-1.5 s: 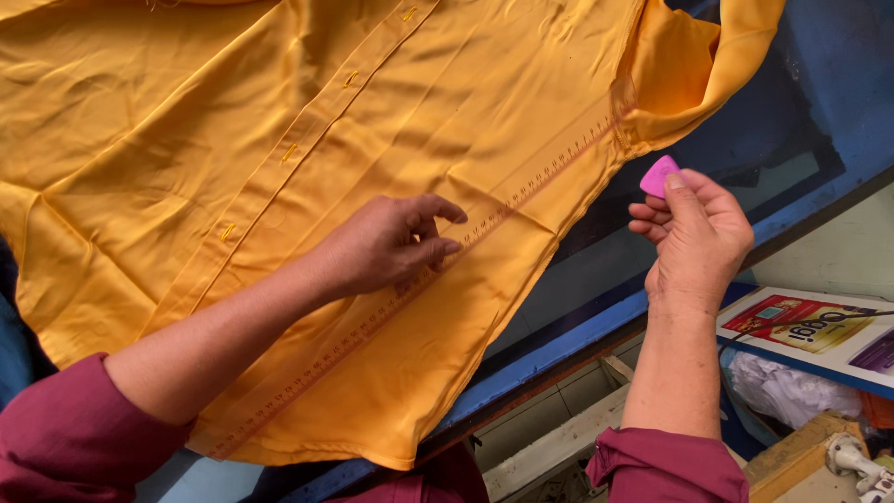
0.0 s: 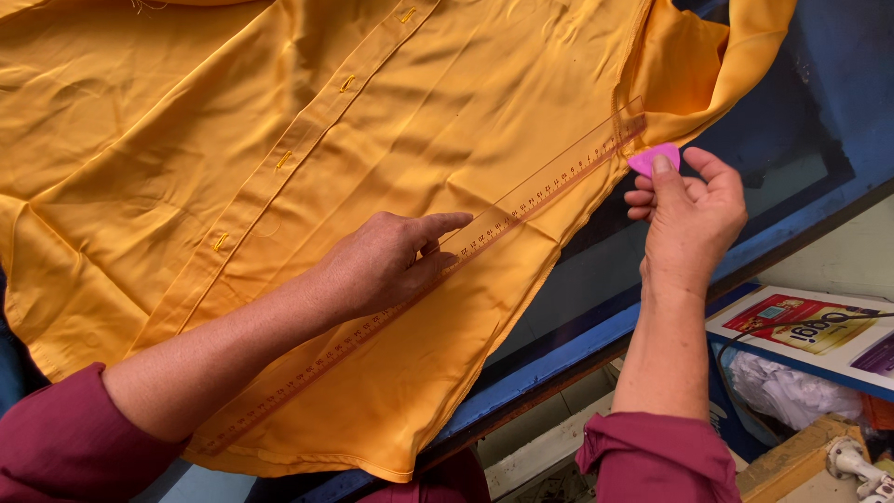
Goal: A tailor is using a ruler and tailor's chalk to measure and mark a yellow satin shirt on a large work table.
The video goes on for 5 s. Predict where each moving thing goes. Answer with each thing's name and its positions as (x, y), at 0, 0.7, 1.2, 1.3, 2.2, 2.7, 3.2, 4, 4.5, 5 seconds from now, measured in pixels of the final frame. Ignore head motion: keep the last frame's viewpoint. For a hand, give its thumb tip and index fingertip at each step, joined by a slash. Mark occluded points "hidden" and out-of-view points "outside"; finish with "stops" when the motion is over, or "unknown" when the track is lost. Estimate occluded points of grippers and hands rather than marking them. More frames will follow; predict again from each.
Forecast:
yellow satin shirt: (335, 154) (335, 154) (335, 154) (335, 154) (335, 154) (335, 154) (335, 154) (335, 154) (399, 196) (385, 211)
clear plastic ruler: (426, 277) (429, 278) (435, 315) (438, 317) (446, 334) (437, 363) (426, 383) (338, 336) (551, 248) (510, 237)
pink triangular tailor's chalk: (654, 159) (636, 150) (636, 147) (635, 146) (571, 219) (548, 245) (533, 267) (433, 461) (544, 360) (516, 335)
left hand: (450, 264)/(470, 223) (452, 267)/(469, 225) (457, 300)/(480, 248) (457, 299)/(478, 249) (459, 326)/(477, 272) (452, 358)/(465, 301) (436, 382)/(448, 328) (309, 319)/(278, 295) (183, 336)/(130, 330) (136, 323)/(76, 311)
right hand: (666, 162)/(681, 162) (651, 143)/(655, 148) (649, 139)/(653, 145) (649, 137)/(652, 142) (579, 212)/(587, 213) (556, 240)/(565, 242) (539, 262)/(551, 264) (447, 479)/(443, 449) (550, 379)/(552, 370) (525, 355)/(525, 343)

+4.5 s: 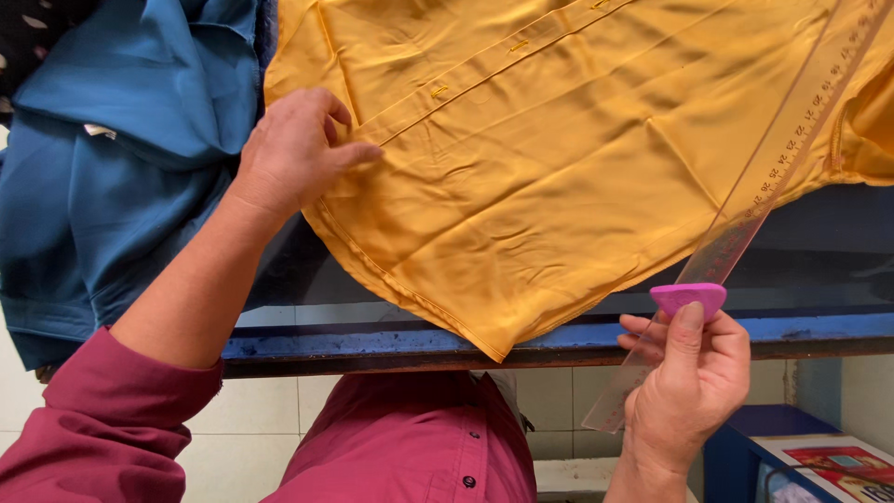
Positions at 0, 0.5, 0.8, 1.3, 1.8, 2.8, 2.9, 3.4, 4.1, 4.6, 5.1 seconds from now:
clear plastic ruler: (754, 189) (698, 178) (708, 196) (650, 175) (672, 210) (668, 217) (665, 217) (662, 219) (630, 242) (630, 242) (621, 216)
pink triangular tailor's chalk: (687, 298) (657, 275) (665, 298) (575, 303) (675, 286) (715, 223) (713, 222) (668, 245) (619, 281) (603, 290) (606, 356)
left hand: (376, 154)/(341, 131) (352, 125)/(326, 90) (508, 372)/(498, 338) (587, 271)/(593, 215) (575, 279)/(597, 244) (565, 272)/(592, 241) (563, 276)/(589, 243) (564, 283)/(585, 250) (542, 307)/(561, 271) (536, 312)/(554, 277) (544, 266)/(567, 224)
right hand: (693, 312)/(687, 313) (664, 292)/(658, 290) (675, 311)/(669, 313) (586, 327)/(579, 315) (684, 296)/(701, 292) (726, 232)/(734, 221) (725, 230)/(732, 220) (677, 251)/(688, 241) (626, 294)/(639, 278) (604, 301)/(619, 289) (607, 380)/(621, 346)

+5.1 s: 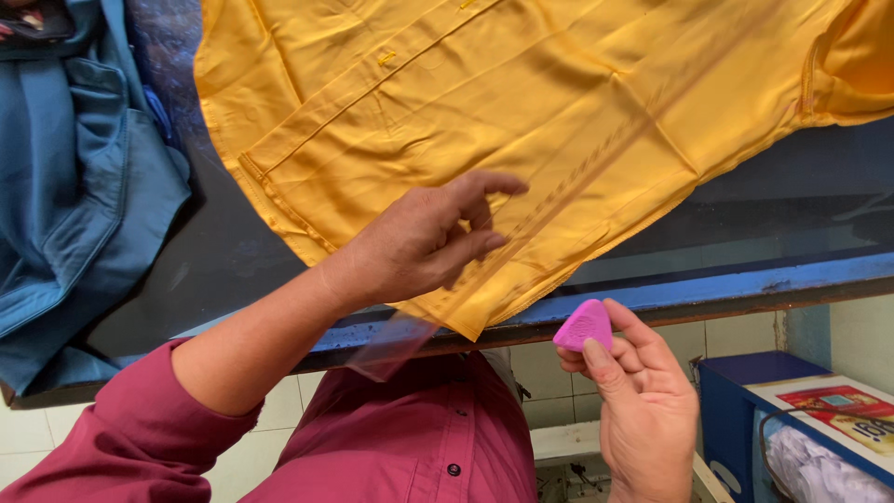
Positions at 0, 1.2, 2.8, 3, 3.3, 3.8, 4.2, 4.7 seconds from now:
yellow satin shirt: (503, 105) outside outside outside outside outside outside outside
clear plastic ruler: (573, 182) outside hidden outside stops
pink triangular tailor's chalk: (584, 327) outside hidden outside outside outside stops
left hand: (506, 242)/(527, 195) (360, 292)/(361, 282) outside (652, 141)/(649, 138) (625, 98)/(627, 73) outside outside (630, 30)/(627, 28)
right hand: (585, 351)/(598, 316) outside unknown

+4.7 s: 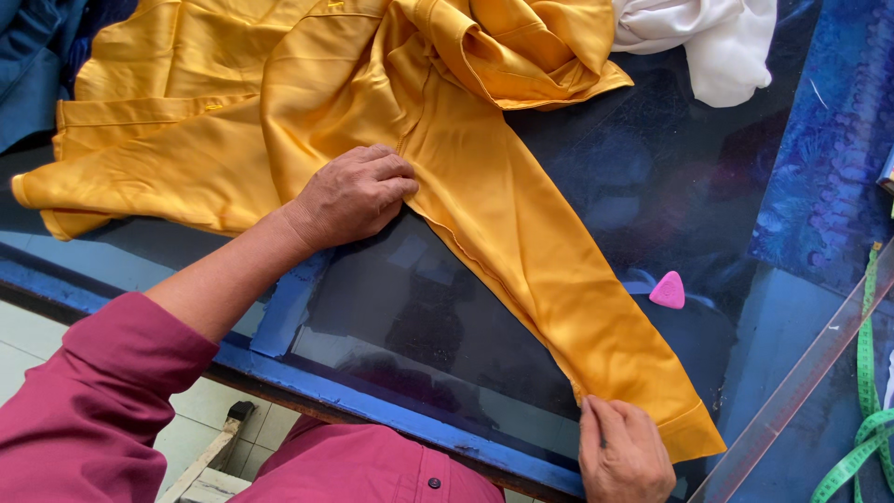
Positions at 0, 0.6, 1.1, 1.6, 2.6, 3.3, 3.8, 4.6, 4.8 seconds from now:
yellow satin shirt: (405, 112) (397, 94) (391, 139) (381, 131) stops
pink triangular tailor's chalk: (668, 291) (668, 291) (668, 291) (668, 291) (668, 291) (675, 292) (681, 292) (422, 207) (394, 224)
left hand: (409, 194)/(414, 192) (418, 157)/(434, 149) (398, 288)/(414, 261) (401, 286)/(393, 246) (438, 281)/(406, 233) (451, 335)/(435, 272) (446, 309)/(413, 249) stops
right hand: (591, 401)/(598, 402) (716, 385)/(716, 364) (602, 457)/(593, 440) (486, 281)/(505, 238) (490, 209)/(488, 189) (627, 263)/(634, 247) (667, 293)/(704, 303) (430, 210)/(431, 191) (406, 232)/(402, 208)

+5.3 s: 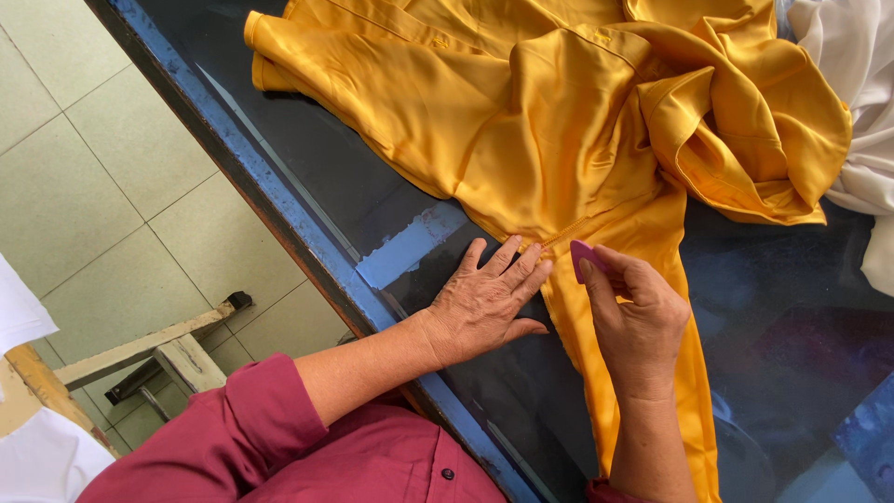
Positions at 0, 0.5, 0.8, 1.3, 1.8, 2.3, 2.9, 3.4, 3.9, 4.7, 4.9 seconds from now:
yellow satin shirt: (573, 147) (573, 147) (573, 147) (573, 147) (573, 147) (573, 147) (573, 147) (547, 147) (553, 205) (519, 240) (491, 226)
pink triangular tailor's chalk: (585, 260) (583, 290) (602, 306) (619, 332) (617, 344) (609, 374) (614, 415) (690, 392) (824, 444) (817, 446) (817, 446)
left hand: (548, 338)/(554, 267) (546, 343)/(556, 280) (553, 363)/(564, 304) (561, 399)/(574, 340) (553, 401)/(573, 346) (549, 406)/(567, 345) (543, 397)/(573, 353) (569, 438)/(566, 429) (637, 92)/(689, 69) (605, 80)/(587, 73) (630, 64)/(605, 51)
right hand: (584, 266)/(593, 253) (578, 292)/(588, 283) (601, 311)/(613, 302) (620, 332)/(636, 325) (611, 344)/(625, 338) (593, 373)/(604, 367) (601, 425)/(607, 409) (704, 401)/(700, 399) (826, 439)/(823, 448) (720, 252)/(753, 256) (612, 348)/(606, 340)

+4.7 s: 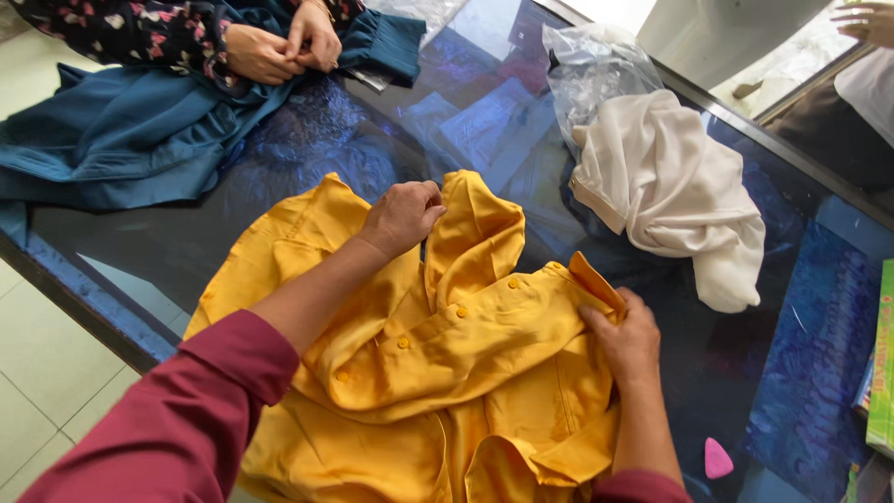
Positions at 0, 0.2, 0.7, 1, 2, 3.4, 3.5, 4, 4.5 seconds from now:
yellow satin shirt: (433, 349) (401, 347) (383, 416) (377, 407) (397, 397) (481, 283) (482, 289) (485, 298) (473, 301)
left hand: (452, 217)/(439, 214) (468, 201)/(451, 193) (485, 370)/(494, 368) (485, 413)/(492, 408) (423, 108)/(420, 101) (260, 255)/(256, 253) (290, 257)/(282, 247) (308, 248)/(320, 238) (220, 232)/(213, 220)
right hand: (586, 316)/(612, 312) (523, 429)/(517, 423) (533, 400)/(524, 383) (519, 399)/(490, 377) (447, 497)/(470, 446) (547, 443)/(553, 436) (517, 458)/(547, 476) (643, 431)/(651, 432) (479, 488)/(498, 494)

